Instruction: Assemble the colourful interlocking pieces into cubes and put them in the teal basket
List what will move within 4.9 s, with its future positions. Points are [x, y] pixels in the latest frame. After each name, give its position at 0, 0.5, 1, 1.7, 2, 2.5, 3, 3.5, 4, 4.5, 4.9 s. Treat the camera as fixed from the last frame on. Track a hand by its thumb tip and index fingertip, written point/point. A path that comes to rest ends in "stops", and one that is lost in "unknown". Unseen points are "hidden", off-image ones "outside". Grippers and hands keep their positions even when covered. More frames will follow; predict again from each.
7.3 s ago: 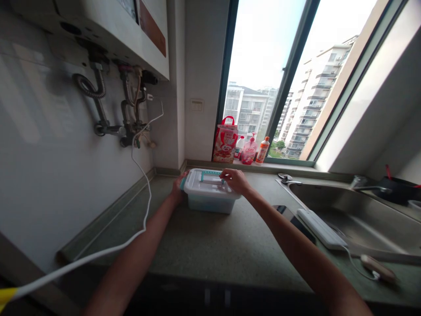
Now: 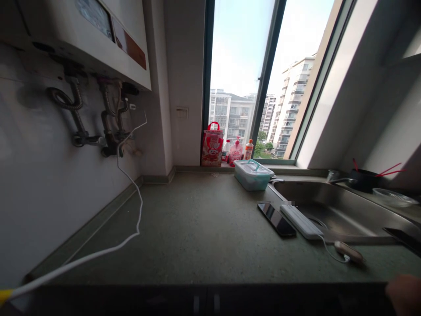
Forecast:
teal plastic basket: [253, 179] [253, 179] [253, 179] [253, 179] [253, 179] [250, 182] [237, 185] [195, 213] stops
white lid with teal handle: [253, 168] [253, 168] [253, 168] [253, 168] [253, 168] [252, 171] [238, 174] [194, 194] stops

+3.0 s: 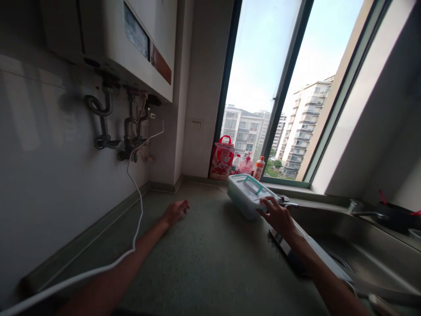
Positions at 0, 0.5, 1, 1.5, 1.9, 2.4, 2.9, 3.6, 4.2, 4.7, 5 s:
teal plastic basket: [249, 202] [204, 228] [206, 228] [205, 228] [202, 226] [203, 225] stops
white lid with teal handle: [252, 190] [206, 207] [208, 208] [207, 207] [206, 205] [207, 203] [236, 177] [259, 190] [254, 192] [265, 193] [265, 193]
left hand: [188, 201]/[189, 210] [183, 194]/[186, 187] [180, 200]/[187, 191] [176, 197]/[181, 197] [169, 190]/[181, 194] [170, 188]/[183, 194] [167, 190]/[181, 194] [169, 188]/[183, 194] [169, 188]/[183, 196] [180, 196]/[186, 199] [173, 191]/[184, 194]
right hand: [259, 208]/[260, 203] [235, 225]/[232, 218] [235, 231]/[236, 214] [249, 214]/[245, 209] [248, 207]/[243, 199] [213, 199]/[213, 202] [250, 179]/[245, 181] [262, 190]/[263, 192] [252, 185]/[254, 181] [236, 206]/[231, 197] [237, 208]/[230, 204]

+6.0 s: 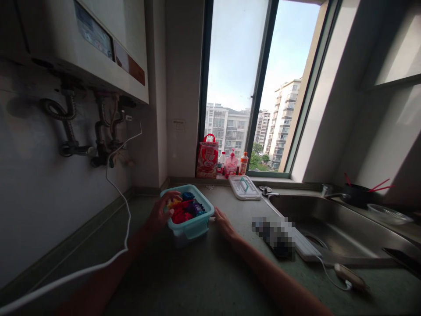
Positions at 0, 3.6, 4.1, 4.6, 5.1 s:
teal plastic basket: [189, 219] hidden [203, 198] [227, 205] [226, 198]
pile of colourful interlocking pieces: [186, 209] [139, 229] [153, 223] stops
left hand: [177, 211]/[180, 197] [148, 196]/[146, 195] [129, 195]/[136, 198] [203, 261]/[206, 224] [212, 227]/[214, 222]

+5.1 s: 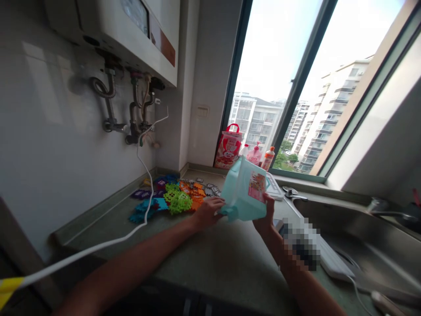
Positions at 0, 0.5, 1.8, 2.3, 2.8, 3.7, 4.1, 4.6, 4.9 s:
teal plastic basket: [245, 190] [237, 181] [267, 198] [270, 199] stops
pile of colourful interlocking pieces: [174, 197] [174, 197] [174, 197] [174, 197] [175, 200] [167, 199] [167, 200] [162, 197] [161, 198]
left hand: [226, 215]/[228, 211] [209, 191]/[214, 195] [222, 217]/[217, 205] [222, 221]/[230, 215] [167, 226]/[179, 215] [223, 206]/[223, 194] [226, 192]/[219, 184] [215, 201]/[212, 193] [211, 203]/[209, 195]
right hand: [264, 192]/[254, 184] [244, 211]/[229, 202] [269, 201]/[262, 184] [284, 250]/[278, 241] [229, 234]/[224, 217] [233, 191]/[227, 187] [230, 195]/[223, 191] [228, 197]/[221, 193] [227, 197]/[221, 194]

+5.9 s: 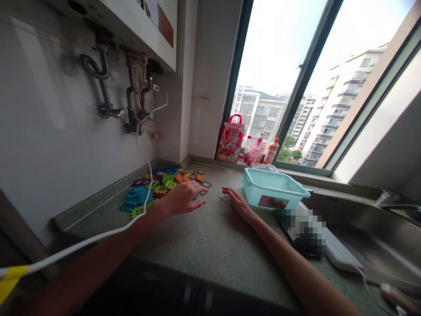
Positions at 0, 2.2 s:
left hand: [203, 204]/[206, 195] [175, 226]/[183, 217]

